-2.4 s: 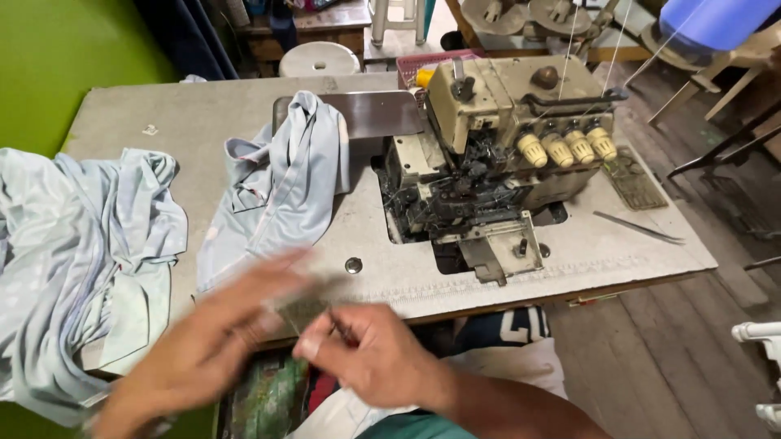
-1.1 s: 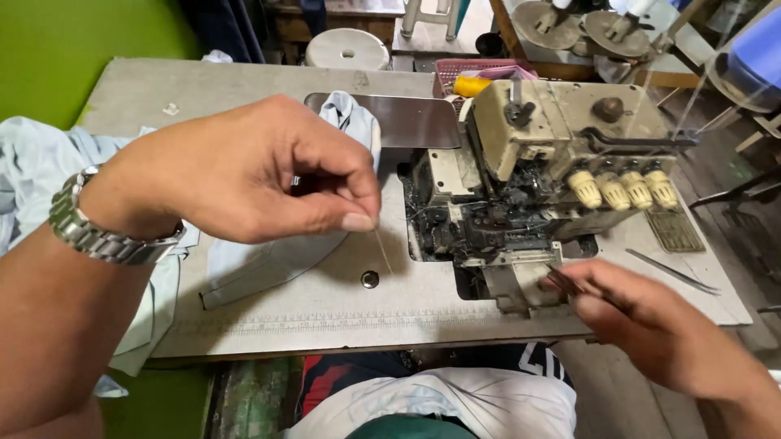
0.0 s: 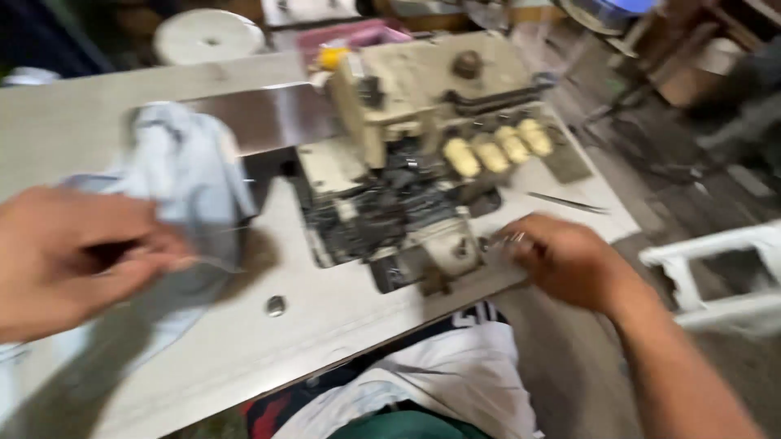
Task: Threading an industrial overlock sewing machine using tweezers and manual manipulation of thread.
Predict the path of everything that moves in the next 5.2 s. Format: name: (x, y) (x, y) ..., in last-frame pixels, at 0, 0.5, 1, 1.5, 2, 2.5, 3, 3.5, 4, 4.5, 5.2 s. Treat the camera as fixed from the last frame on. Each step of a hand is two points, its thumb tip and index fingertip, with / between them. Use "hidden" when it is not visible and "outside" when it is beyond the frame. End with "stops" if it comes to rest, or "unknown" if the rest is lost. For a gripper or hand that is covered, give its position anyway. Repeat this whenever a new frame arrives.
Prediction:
red thread snips: (512, 240) (540, 224) (540, 224) hidden hidden hidden hidden hidden hidden hidden hidden
long metal tweezers: (569, 202) (560, 196) (670, 221) (421, 190) (376, 189) (381, 190) (379, 188) (372, 187) (371, 185) (374, 187) (342, 197)
white thread strand: (215, 261) (195, 183) (336, 210) (327, 200) (315, 197) (311, 199) (301, 199) (303, 200) (301, 200) (323, 201) (311, 183)
left hand: (185, 261)/(194, 265) (177, 183)/(182, 185) (316, 203)/(311, 215) (309, 202)/(312, 207) (298, 196)/(295, 211) (296, 198)/(288, 210) (287, 195)/(273, 209) (287, 199)/(275, 211) (286, 199)/(271, 211) (304, 198)/(293, 207) (271, 161)/(288, 184)
right hand: (515, 252)/(504, 243) (565, 202)/(563, 189) (670, 216)/(668, 200) (423, 211)/(425, 194) (381, 202)/(389, 189) (382, 198)/(393, 190) (382, 196)/(390, 189) (377, 198)/(384, 186) (375, 196)/(384, 184) (374, 195)/(383, 188) (341, 194)/(346, 185)

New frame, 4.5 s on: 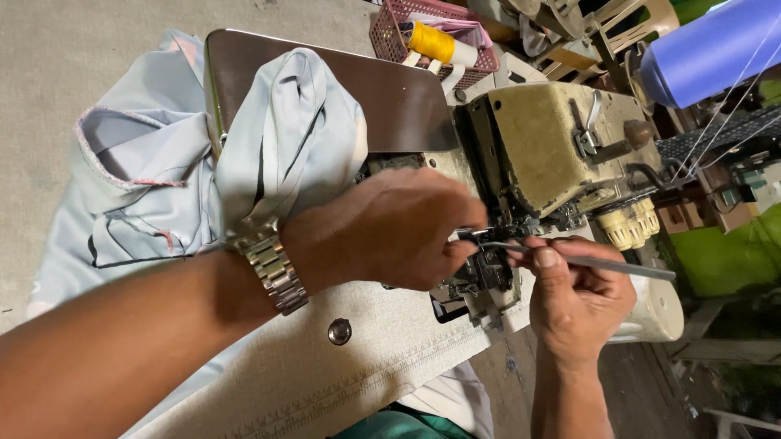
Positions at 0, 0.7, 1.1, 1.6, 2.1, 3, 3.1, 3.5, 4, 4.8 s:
long metal tweezers: (581, 260) (553, 264) (549, 272) (548, 269) (548, 268) stops
white thread strand: (478, 244) (481, 225) (477, 224) (474, 221) (473, 223) (473, 223) (476, 223) stops
left hand: (464, 238)/(448, 245) (454, 191)/(463, 222) (454, 199)/(452, 229) (449, 201)/(450, 227) (450, 198)/(437, 224) (449, 196)/(437, 223) (454, 195)/(450, 218) (457, 191)/(437, 215) stops
right hand: (544, 254)/(554, 249) (501, 241)/(515, 235) (501, 246)/(514, 242) (502, 243)/(513, 239) (500, 241)/(513, 237) (500, 240)/(516, 235) (501, 239)/(515, 234) (506, 244)/(513, 236) stops

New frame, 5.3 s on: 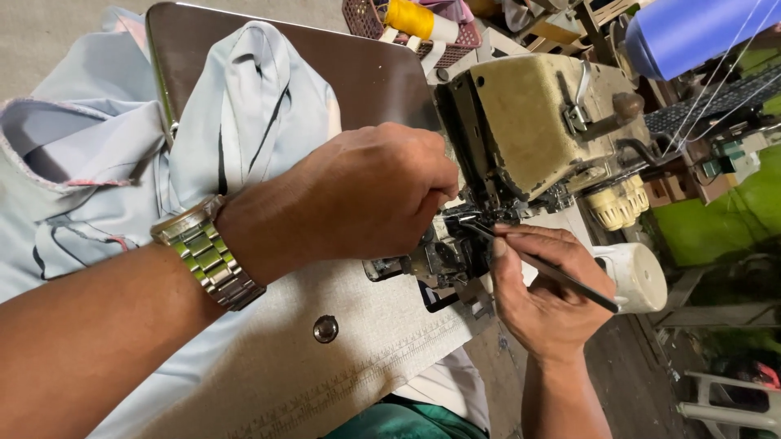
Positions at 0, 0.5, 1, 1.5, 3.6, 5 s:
long metal tweezers: (543, 266) (546, 266) (602, 290) (637, 297) hidden hidden
white thread strand: (456, 216) (458, 215) (476, 248) (532, 252) hidden (244, 359)
left hand: (432, 180)/(421, 209) (432, 176)/(427, 213) (466, 218)/(456, 247) (509, 217)/(509, 247) unknown
right hand: (498, 240)/(510, 237) (496, 248)/(515, 243) (552, 265)/(574, 264) (626, 302)/(631, 280) (588, 178)/(590, 169) (520, 144)/(503, 149)

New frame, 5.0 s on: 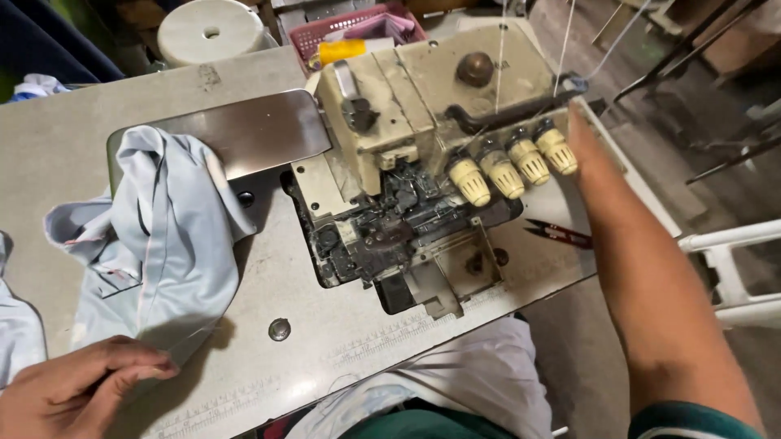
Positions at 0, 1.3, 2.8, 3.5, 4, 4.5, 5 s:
long metal tweezers: hidden hidden (631, 68) (635, 199) (611, 222) (615, 221) (652, 235)
white thread strand: (195, 345) (218, 350) (258, 356) (214, 349) (208, 348) (186, 346) (131, 359)
left hand: (156, 365)/(172, 367) (184, 369)/(190, 368) (237, 365)/(244, 360) (171, 371)/(192, 357) (161, 373)/(192, 358) (155, 353)/(167, 344) (137, 388)/(111, 365)
right hand: (513, 123)/(505, 132) (533, 135)/(548, 141) (602, 83)/(588, 98) (574, 192)/(595, 164) (584, 179)/(587, 176) (584, 183)/(583, 172) (612, 222)/(608, 196)

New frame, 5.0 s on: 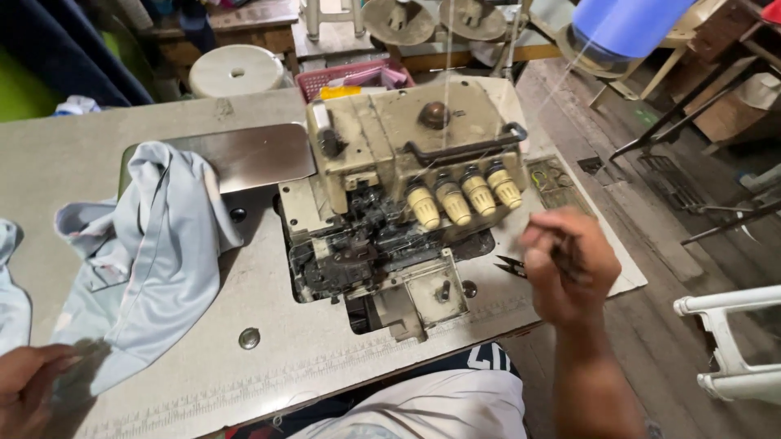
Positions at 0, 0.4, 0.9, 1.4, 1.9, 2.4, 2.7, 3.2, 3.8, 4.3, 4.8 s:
long metal tweezers: (564, 256) (485, 284) (425, 262) (420, 259) (419, 265) (414, 266) (411, 264) (406, 267) (425, 270) (436, 283) (442, 300)
white thread strand: (95, 349) (170, 312) (314, 238) hidden hidden hidden hidden hidden (259, 212) (321, 257) hidden
left hand: (95, 377)/(75, 351) (143, 328)/(157, 318) (275, 239)/(304, 242) (305, 236)/(310, 239) (322, 240)/(310, 257) (323, 239)/(319, 246) (323, 243)/(327, 236) (316, 249)/(322, 244) (237, 205)/(245, 213) (306, 252)/(312, 256) (351, 272)/(354, 294)
right hand: (531, 243)/(529, 220) (469, 292)/(450, 276) (421, 269)/(409, 247) (406, 260)/(406, 247) (407, 267)/(408, 247) (395, 263)/(402, 248) (391, 259)/(396, 250) (397, 263)/(384, 258) (410, 267)/(408, 261) (416, 278)/(421, 269) (420, 297)/(423, 281)

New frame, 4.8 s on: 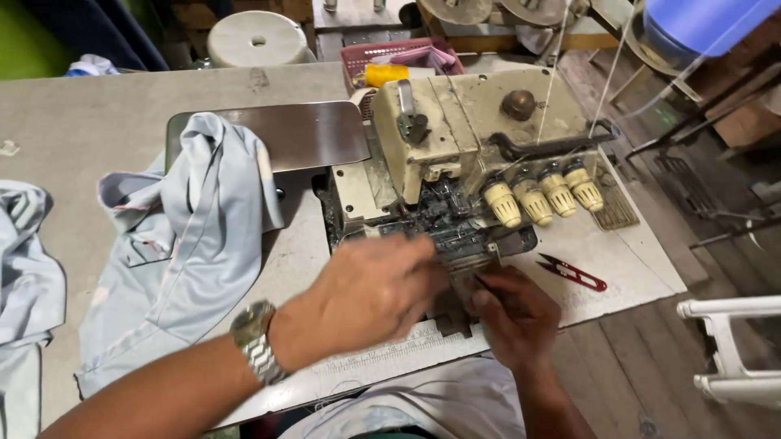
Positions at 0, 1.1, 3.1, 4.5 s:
long metal tweezers: (503, 296) (523, 319) hidden (365, 414)
left hand: (429, 265)/(428, 289) outside outside (372, 434)/(380, 392)
right hand: (480, 292)/(481, 276) (502, 326)/(495, 301) (553, 395)/(519, 433) (542, 320)/(536, 314)

